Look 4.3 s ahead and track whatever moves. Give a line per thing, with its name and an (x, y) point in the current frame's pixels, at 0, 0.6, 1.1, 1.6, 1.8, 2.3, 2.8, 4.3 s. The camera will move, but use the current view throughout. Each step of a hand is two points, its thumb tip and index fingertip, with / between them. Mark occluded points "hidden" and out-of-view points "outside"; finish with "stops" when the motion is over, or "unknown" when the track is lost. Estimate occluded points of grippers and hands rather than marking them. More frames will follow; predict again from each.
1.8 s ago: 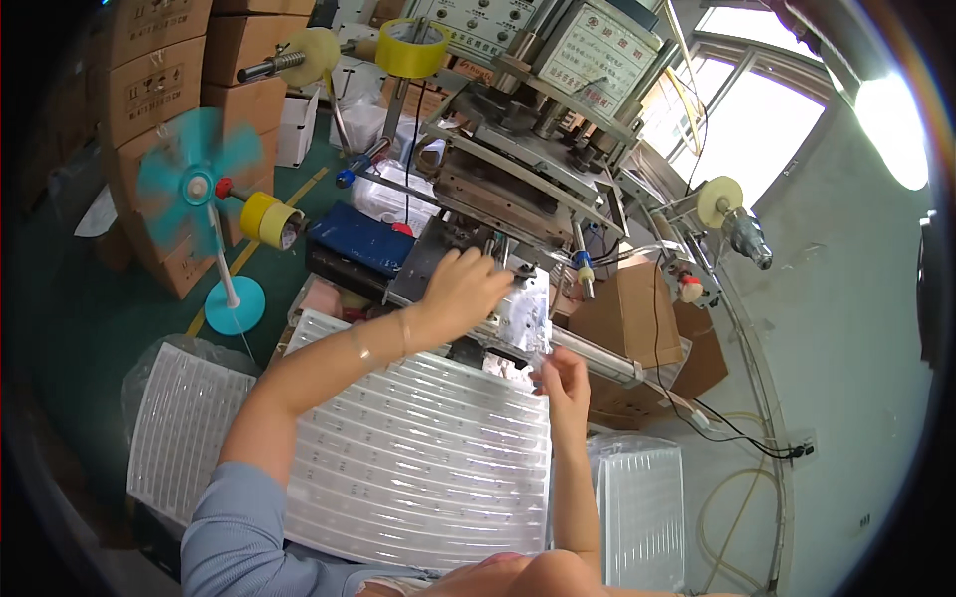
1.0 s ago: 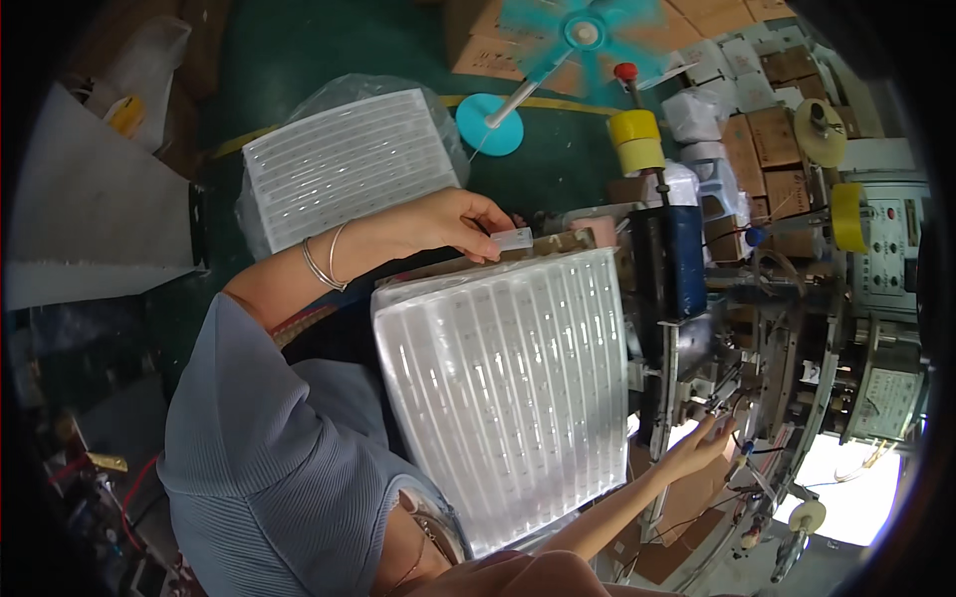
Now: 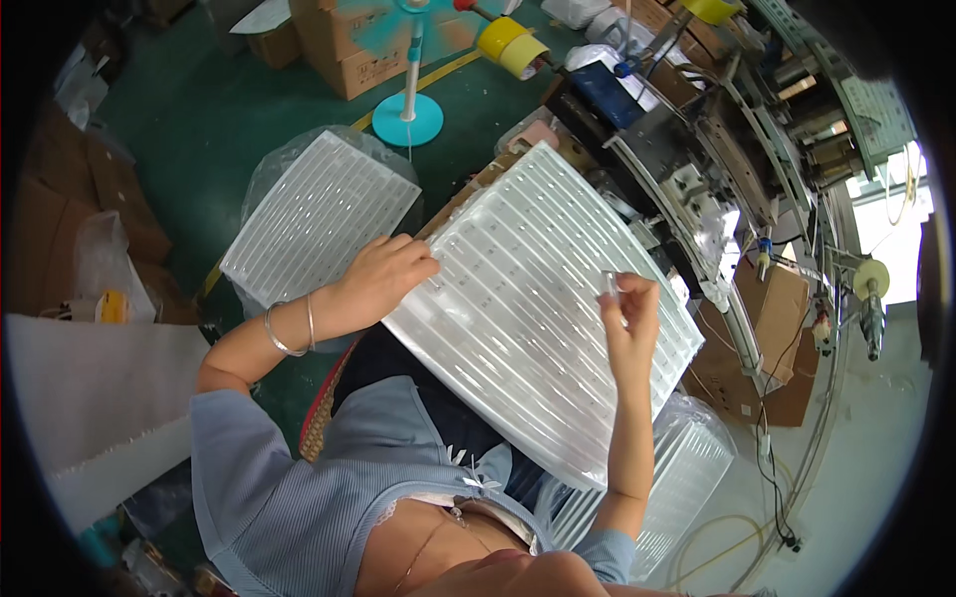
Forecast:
small clear plastic piece: hidden hidden hidden (458, 283) (462, 303) hidden hidden hidden
small clear plastic piece: (609, 285) (714, 305) (728, 205) hidden hidden hidden hidden hidden
small clear plastic piece: hidden hidden hidden hidden hidden hidden (497, 330) (697, 325)
left hand: (412, 278)/(431, 271) (668, 236)/(682, 209) (680, 232)/(691, 220) (449, 294)/(467, 272) (442, 311)/(459, 300) (402, 284)/(391, 278) (400, 284)/(391, 276) (546, 283)/(576, 223)
right hand: (603, 297)/(617, 286) (710, 318)/(716, 309) (726, 208)/(734, 201) (694, 263)/(706, 249) (622, 284)/(631, 268) (494, 335)/(472, 312) (490, 341)/(492, 315) (691, 331)/(701, 314)

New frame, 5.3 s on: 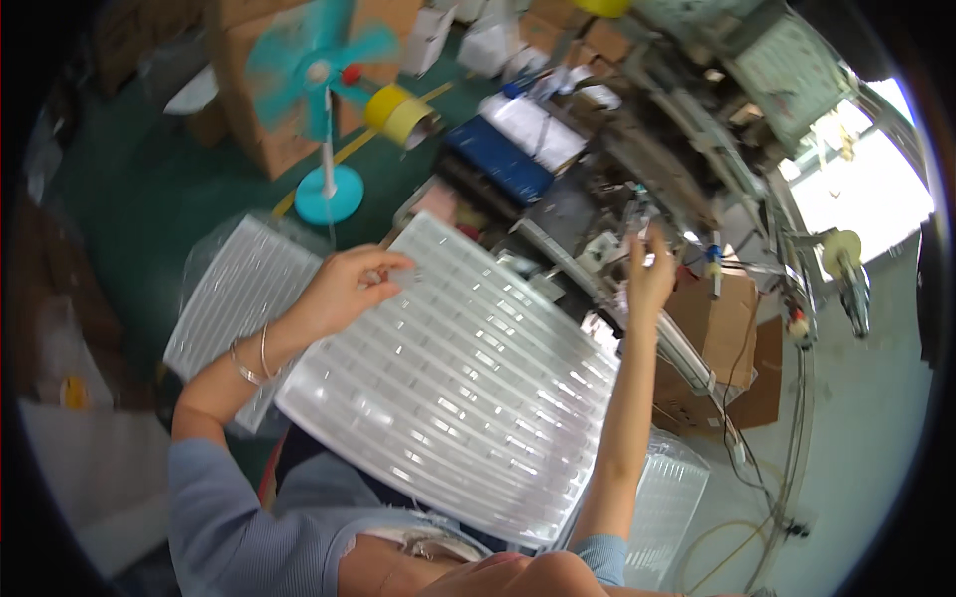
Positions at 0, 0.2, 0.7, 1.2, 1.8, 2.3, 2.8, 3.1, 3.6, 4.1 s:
small clear plastic piece: (403, 275) (399, 349) hidden hidden hidden hidden hidden hidden hidden hidden
small clear plastic piece: (644, 236) hidden hidden hidden hidden (467, 271) (417, 435) hidden hidden hidden
small clear plastic piece: hidden hidden hidden (415, 389) (640, 312) (629, 230) hidden hidden hidden hidden
small clear plastic piece: hidden hidden hidden hidden hidden hidden hidden hidden (568, 370) (641, 305)
left hand: (391, 292)/(408, 266) (386, 365)/(406, 345) (360, 401)/(368, 397) (408, 358)/(422, 334) (621, 238)/(626, 222) (465, 288)/(476, 257) (402, 438)/(420, 427) (375, 422)/(388, 411) (410, 344)/(419, 328) (619, 232)/(625, 215)
right hand: (633, 238)/(648, 227) (612, 306)/(622, 292) (407, 434)/(395, 416) (427, 418)/(424, 394) (629, 322)/(639, 307) (630, 229)/(637, 223) (514, 409)/(517, 390) (444, 454)/(419, 437) (554, 379)/(563, 363) (631, 323)/(639, 307)

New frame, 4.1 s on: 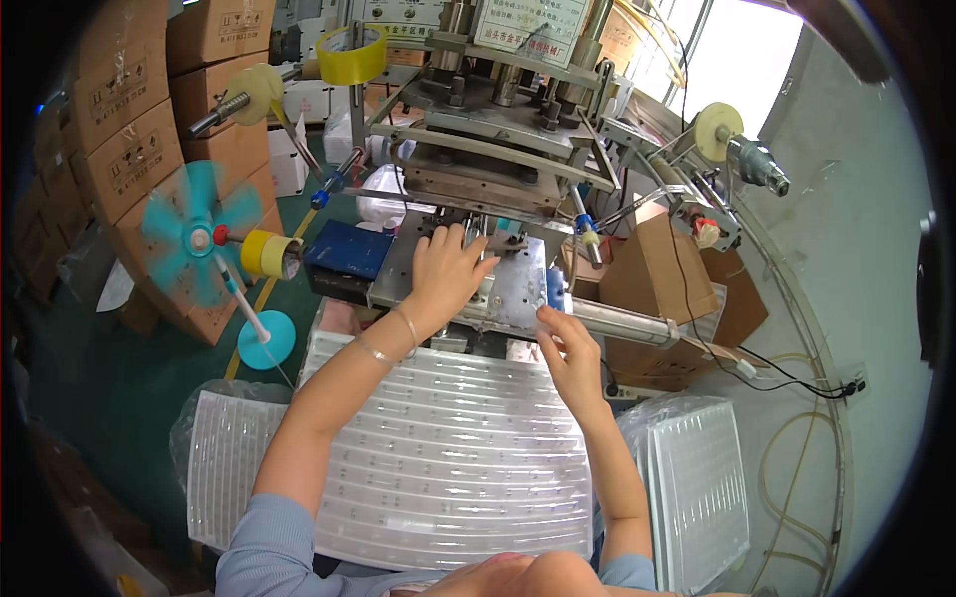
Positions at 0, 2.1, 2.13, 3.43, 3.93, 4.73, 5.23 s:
small clear plastic piece: (541, 313) hidden hidden hidden (427, 458) (438, 514) hidden
small clear plastic piece: hidden hidden hidden hidden hidden (489, 505) (551, 402)
left hand: (486, 260)/(484, 242) (387, 527)/(396, 517) (388, 527)/(396, 516) (452, 297)/(456, 282) (421, 470)/(435, 452) (415, 532)/(431, 518) (405, 422)/(415, 403)
right hand: (540, 334)/(540, 316) (452, 532)/(432, 523) (452, 532)/(434, 523) (494, 265)/(497, 249) (519, 340)/(525, 315) (492, 512)/(484, 498) (543, 407)/(541, 396)

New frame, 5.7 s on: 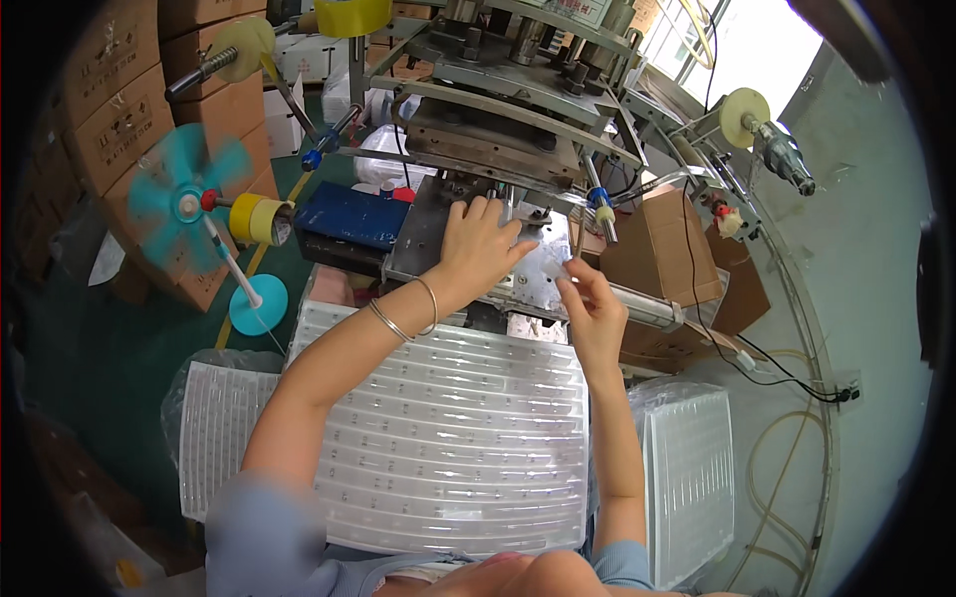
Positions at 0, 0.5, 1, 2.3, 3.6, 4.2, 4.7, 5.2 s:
small clear plastic piece: (563, 272) (500, 220) hidden hidden (448, 415) hidden hidden hidden
small clear plastic piece: hidden hidden hidden hidden hidden hidden (583, 389) (566, 273)
left hand: (523, 247)/(515, 227) (435, 417)/(450, 391) (449, 517)/(467, 504) (479, 271)/(475, 238) (432, 436)/(458, 404) (461, 513)/(468, 506) (452, 428)/(457, 401) (506, 232)/(500, 217)
right hand: (558, 285)/(565, 264) (497, 224)/(503, 211) (508, 459)/(499, 445) (538, 346)/(538, 332) (534, 320)/(544, 296) (520, 509)/(511, 501) (580, 395)/(584, 383) (559, 293)/(567, 273)

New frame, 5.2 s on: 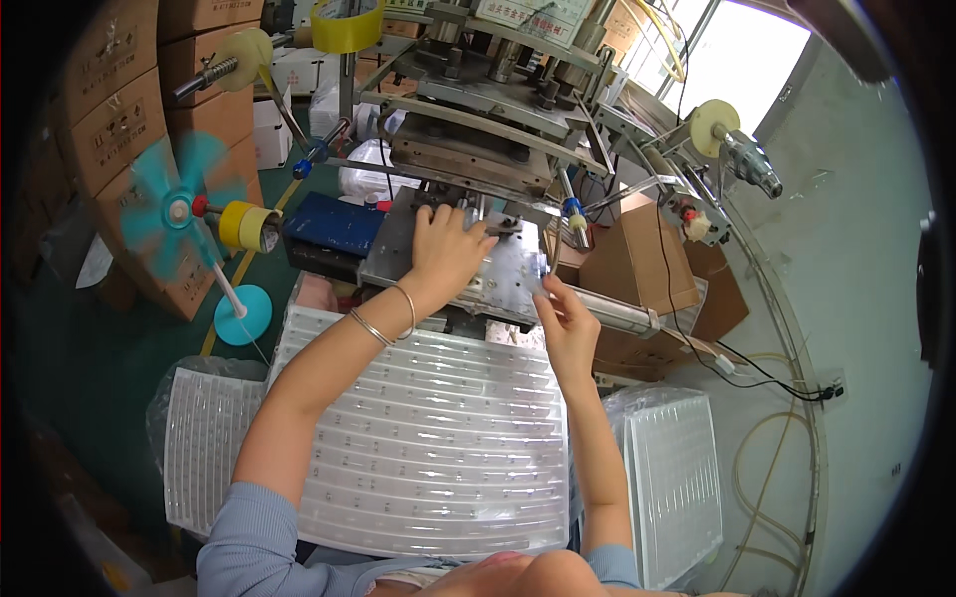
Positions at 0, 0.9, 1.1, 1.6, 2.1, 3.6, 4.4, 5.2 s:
small clear plastic piece: hidden (446, 433) (471, 482) hidden hidden hidden hidden hidden
small clear plastic piece: (541, 281) hidden hidden hidden hidden (519, 507) hidden hidden
small clear plastic piece: hidden hidden hidden hidden hidden hidden (578, 393) (472, 232)
left hand: (483, 242)/(477, 228) (436, 442)/(450, 428) (462, 490)/(479, 477) (474, 509)/(480, 506) (456, 394)/(466, 363) (495, 513)/(509, 505) (470, 429)/(482, 404) (440, 303)/(447, 279)
right hand: (534, 299)/(542, 281) (527, 371)/(529, 354) (542, 464)/(539, 453) (532, 510)/(522, 503) (564, 396)/(568, 387) (548, 509)/(533, 502) (580, 405)/(581, 390) (472, 236)/(477, 228)

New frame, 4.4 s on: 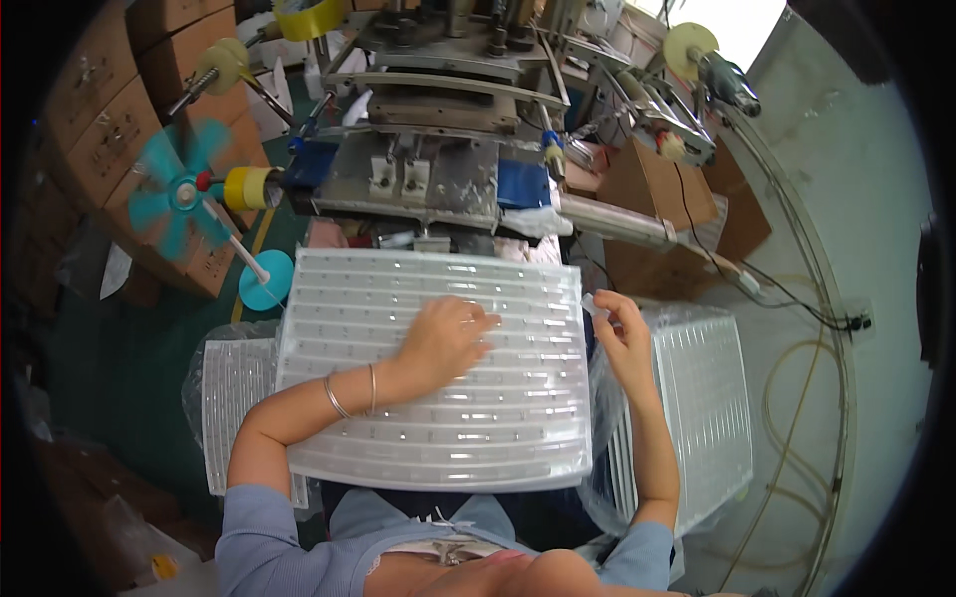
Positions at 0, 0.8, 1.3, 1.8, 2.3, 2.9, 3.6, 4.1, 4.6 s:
small clear plastic piece: (593, 304) (466, 150) hidden hidden hidden hidden (335, 265) (258, 399) (266, 413)
small clear plastic piece: hidden hidden hidden hidden hidden (480, 256) (477, 145) hidden hidden
left hand: (483, 348)/(492, 320) (437, 220)/(442, 195) (511, 372)/(528, 355) (544, 422)/(550, 415) (292, 320)/(292, 301) (463, 199)/(460, 166) (338, 282)/(339, 260) (259, 413)/(255, 390) (266, 433)/(257, 410)
right hand: (597, 318)/(596, 302) (467, 154)/(470, 146) (578, 246)/(584, 233) (591, 335)/(590, 324) (338, 442)/(315, 436) (482, 274)/(486, 258) (472, 147)/(476, 134) (321, 443)/(294, 429) (307, 455)/(291, 448)

